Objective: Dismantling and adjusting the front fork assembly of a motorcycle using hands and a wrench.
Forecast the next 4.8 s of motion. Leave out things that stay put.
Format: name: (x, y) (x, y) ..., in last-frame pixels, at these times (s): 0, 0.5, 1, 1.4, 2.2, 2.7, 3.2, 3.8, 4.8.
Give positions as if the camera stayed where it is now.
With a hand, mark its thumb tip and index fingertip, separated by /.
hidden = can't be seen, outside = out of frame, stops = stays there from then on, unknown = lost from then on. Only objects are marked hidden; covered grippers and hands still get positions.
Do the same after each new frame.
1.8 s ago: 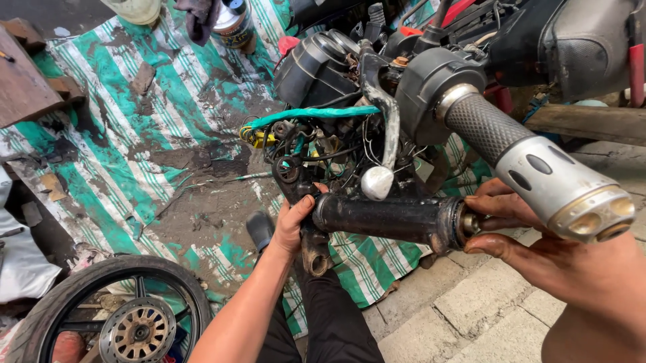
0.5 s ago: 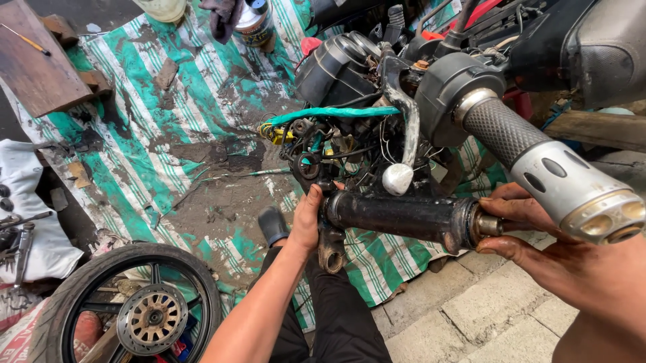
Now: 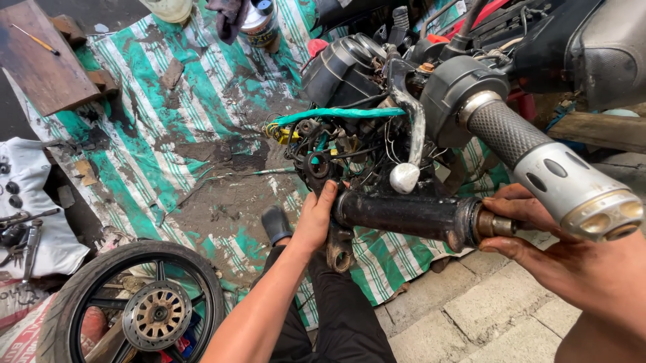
black steering stem with lower fork clamp: (331, 210) (336, 212) (335, 217) (327, 206) (308, 220) (315, 223) (329, 212) (324, 203) (319, 192)
left hand: (331, 184)/(349, 190) (349, 196)/(350, 191) (348, 192)/(342, 184) (300, 190)/(340, 176) (279, 223)/(324, 192) (303, 217)/(323, 193) (343, 187)/(335, 178) (344, 183)/(340, 176) (341, 182)/(343, 176)
right hand: (491, 250)/(494, 206) (490, 249)/(491, 211) (496, 250)/(498, 214) (495, 241)/(494, 215) (483, 243)/(478, 211) (490, 241)/(478, 210) (484, 231)/(485, 203) (481, 219)/(477, 187) (491, 227)/(488, 193)

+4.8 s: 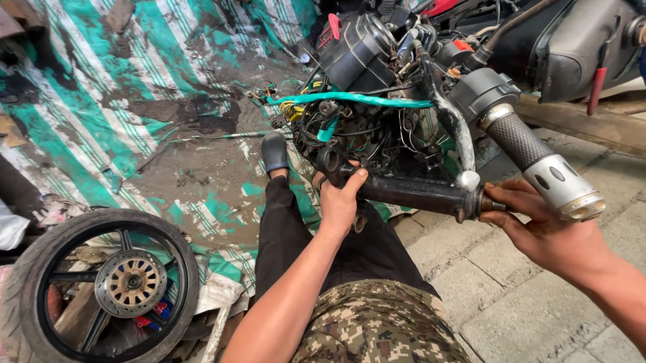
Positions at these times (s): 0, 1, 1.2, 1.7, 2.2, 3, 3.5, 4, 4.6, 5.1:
black steering stem with lower fork clamp: (343, 185) (349, 186) (358, 184) (371, 195) (345, 201) (348, 195) (346, 197) (336, 192) stops
round metal steering nut: (639, 32) (639, 32) (639, 32) (639, 32) (639, 32) (630, 44) outside (544, 238) (485, 232) (484, 229)
left hand: (361, 175)/(359, 168) (367, 173)/(367, 169) (368, 169)/(368, 167) (359, 166)/(350, 162) (347, 171)/(351, 172) (354, 167)/(353, 167) (352, 171)/(347, 167) (348, 172)/(341, 169) stops
right hand: (490, 219)/(490, 194) (490, 217)/(493, 190) (487, 214)/(487, 195) (483, 216)/(493, 196) (574, 152)/(587, 130) (615, 45)/(642, 35) outside (526, 248)/(537, 215) (477, 244)/(484, 213) (474, 240)/(487, 219)

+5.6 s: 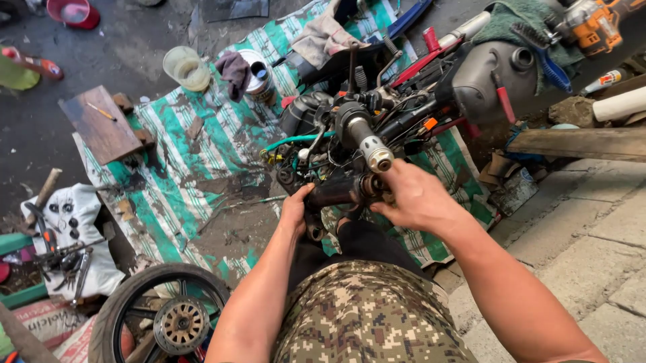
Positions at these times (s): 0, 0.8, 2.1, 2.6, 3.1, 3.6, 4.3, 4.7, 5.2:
right hand: (368, 202)/(386, 182) (370, 203)/(383, 184) (368, 184)/(391, 191) (371, 191)/(393, 187) (369, 188)/(393, 192) (366, 200)/(386, 186) (369, 196)/(379, 187) (374, 200)/(374, 179) (370, 199)/(373, 178)

